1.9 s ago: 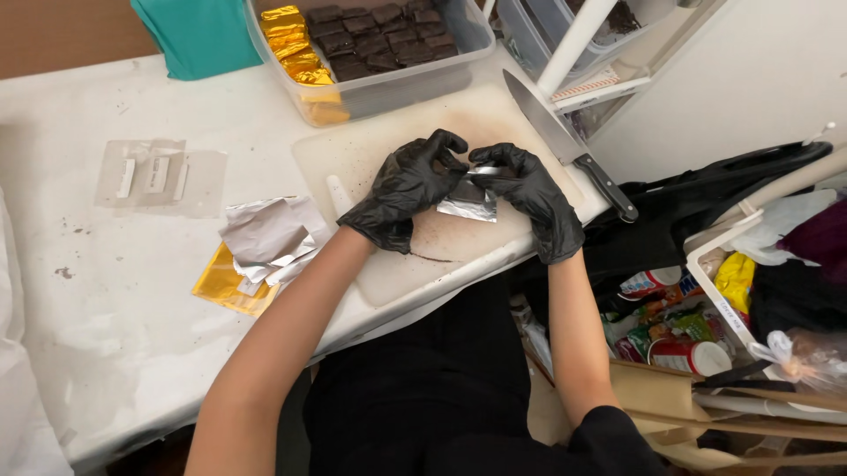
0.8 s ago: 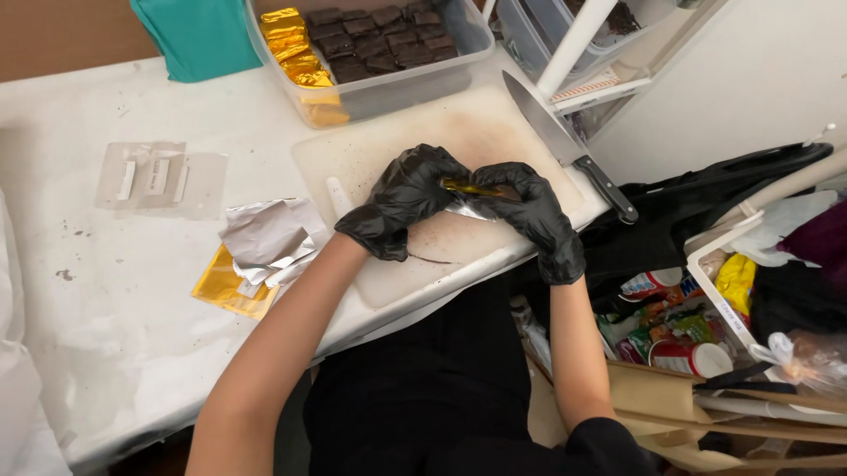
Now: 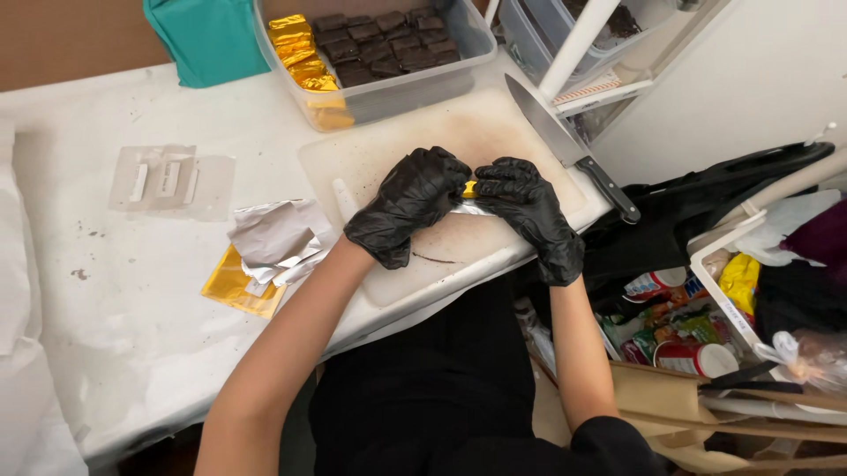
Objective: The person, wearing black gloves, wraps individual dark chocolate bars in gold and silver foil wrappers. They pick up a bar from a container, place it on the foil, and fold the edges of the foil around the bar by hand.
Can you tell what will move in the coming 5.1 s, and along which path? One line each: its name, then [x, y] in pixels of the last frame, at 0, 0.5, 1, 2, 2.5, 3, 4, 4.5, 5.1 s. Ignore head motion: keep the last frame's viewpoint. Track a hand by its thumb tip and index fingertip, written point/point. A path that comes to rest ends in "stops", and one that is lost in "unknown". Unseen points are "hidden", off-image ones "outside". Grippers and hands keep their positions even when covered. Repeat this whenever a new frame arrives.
left hand: [478, 196]/[477, 163] [468, 200]/[466, 164] [474, 202]/[469, 165] [474, 203]/[473, 176] [463, 195]/[463, 169] [464, 197]/[467, 172] [461, 200]/[470, 172] [467, 200]/[473, 168] [480, 199]/[483, 164]
right hand: [473, 206]/[476, 183] [475, 206]/[475, 187] [492, 174]/[495, 159] [474, 177]/[488, 156] [474, 182]/[481, 165] [507, 197]/[509, 181] [484, 199]/[483, 176] [485, 196]/[484, 174] [479, 189]/[489, 165]

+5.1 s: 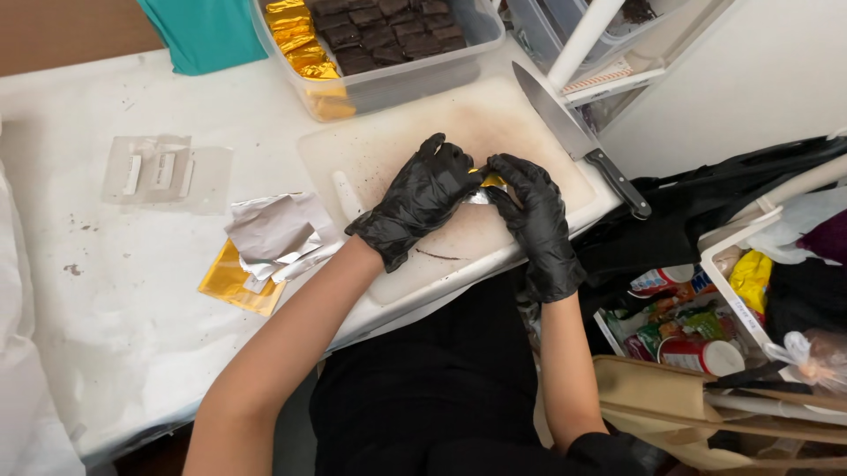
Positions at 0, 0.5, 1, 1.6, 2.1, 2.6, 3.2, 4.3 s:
left hand: [485, 194]/[489, 157] [489, 190]/[491, 150] [477, 206]/[492, 166] [479, 202]/[484, 170] [475, 191]/[474, 169] [475, 185]/[472, 164] [476, 184]/[468, 170] [462, 190]/[463, 166]
right hand: [485, 184]/[495, 159] [494, 192]/[509, 163] [496, 213]/[493, 194] [479, 184]/[483, 163] [483, 193]/[484, 175] [477, 180]/[483, 159] [488, 190]/[492, 173] [476, 185]/[476, 172]

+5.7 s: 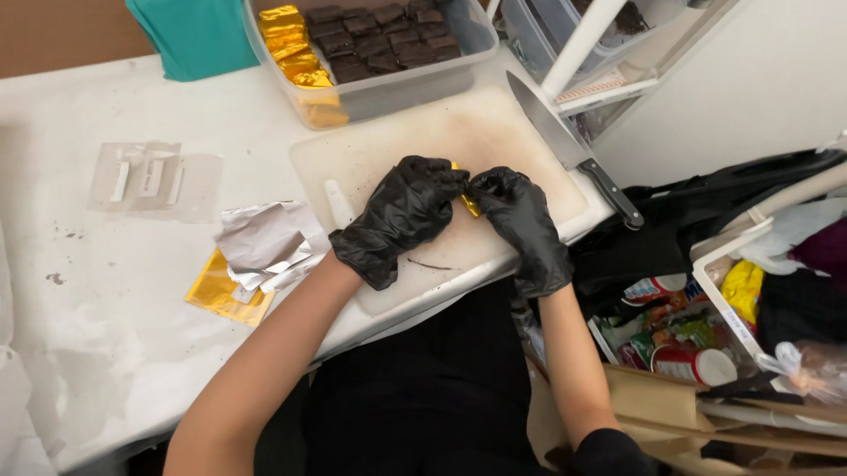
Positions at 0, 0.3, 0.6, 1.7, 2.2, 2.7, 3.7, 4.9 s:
gold foil wrapper: [466, 194] [475, 192] [475, 191] [475, 194] [477, 194] [476, 195] [481, 201] [483, 189]
left hand: [460, 208]/[464, 171] [454, 215]/[477, 180] [437, 211]/[481, 191] [452, 217]/[482, 192] [474, 227]/[486, 190] [481, 210]/[488, 171] [485, 211]/[489, 170] [475, 204]/[480, 166]
right hand: [469, 199]/[472, 186] [505, 216]/[494, 196] [505, 250]/[477, 208] [490, 223]/[502, 202] [481, 214]/[490, 209] [468, 218]/[486, 207] [474, 221]/[495, 201] [481, 189]/[492, 163]

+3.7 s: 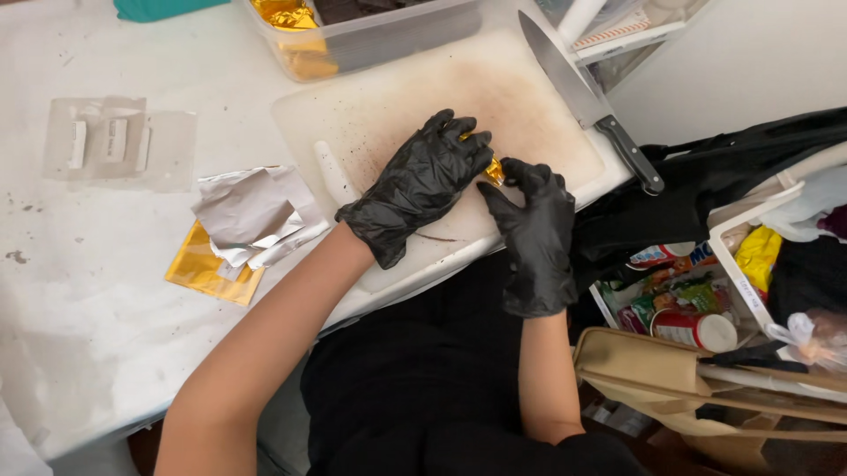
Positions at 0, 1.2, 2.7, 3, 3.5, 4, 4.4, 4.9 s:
gold foil wrapper: [490, 163] [492, 150] [485, 146] [485, 146] [477, 132] [473, 149] [471, 149] [474, 159]
left hand: [493, 174]/[498, 128] [483, 166]/[488, 122] [490, 150]/[491, 139] [487, 150]/[486, 140] [479, 158]/[467, 142] [464, 149]/[451, 137] [477, 136]/[470, 95] [475, 138]/[469, 99]
right hand: [482, 185]/[504, 163] [490, 149]/[502, 119] [487, 122]/[496, 101] [496, 127]/[506, 103] [480, 133]/[486, 113] [469, 128]/[474, 108] [468, 137]/[475, 128] [474, 161]/[482, 133]

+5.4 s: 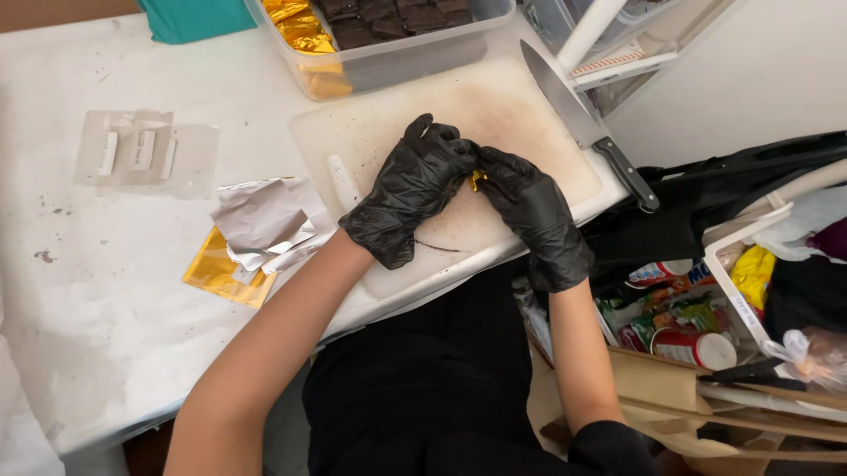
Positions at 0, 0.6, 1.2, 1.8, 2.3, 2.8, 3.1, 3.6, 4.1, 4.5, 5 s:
gold foil wrapper: [476, 176] [479, 172] [478, 169] [480, 171] [480, 171] [475, 174] [475, 144] [471, 156] [472, 162] [468, 153] [459, 160]
left hand: [473, 156]/[469, 120] [470, 157]/[466, 123] [468, 163]/[465, 132] [467, 167]/[466, 138] [470, 171]/[468, 142] [464, 167]/[462, 138] [465, 159]/[462, 130] [484, 169]/[478, 133] [477, 164]/[477, 115] [481, 153]/[480, 119] [474, 145]/[465, 120]
right hand: [475, 185]/[478, 157] [469, 201]/[493, 170] [476, 183]/[484, 172] [486, 178]/[492, 165] [491, 179]/[492, 168] [490, 189]/[489, 157] [473, 173]/[487, 131] [476, 165]/[488, 128] [482, 152]/[492, 120] [476, 147]/[484, 118] [464, 158]/[472, 128]

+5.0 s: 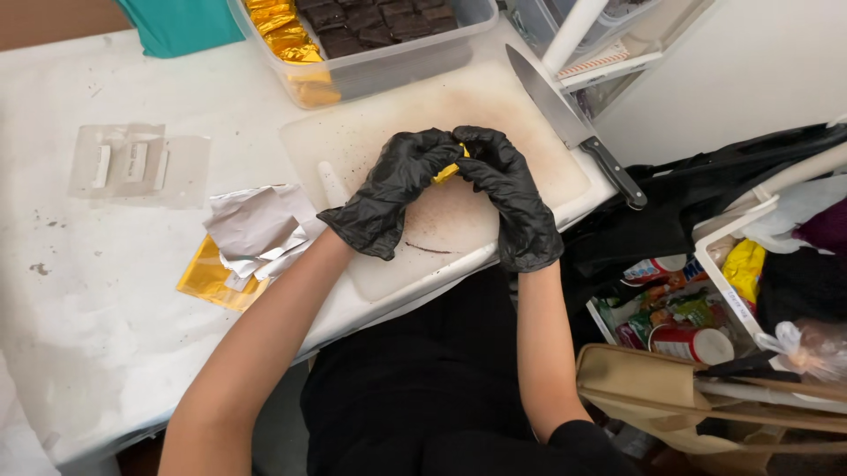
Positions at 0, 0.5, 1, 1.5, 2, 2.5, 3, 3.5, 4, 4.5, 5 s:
gold foil wrapper: [451, 164] [473, 136] [469, 142] [466, 149] [466, 151] [471, 149] [412, 99] [297, 33] [280, 34] [280, 34] hidden
left hand: [465, 149]/[457, 124] [478, 139]/[460, 104] [474, 138]/[459, 114] [471, 152]/[462, 131] [472, 157]/[460, 129] [455, 145]/[447, 124] [381, 119]/[378, 79] [239, 129]/[258, 117] [245, 136]/[260, 125] [259, 165]/[266, 170] [293, 260]/[262, 227]
right hand: [456, 162]/[463, 132] [480, 143]/[487, 124] [465, 154]/[481, 123] [468, 153]/[466, 145] [469, 151]/[466, 152] [460, 166]/[474, 124] [410, 131]/[418, 94] [322, 33]/[311, 28] [299, 49]/[303, 24] [317, 213]/[297, 182] [288, 254]/[267, 223]

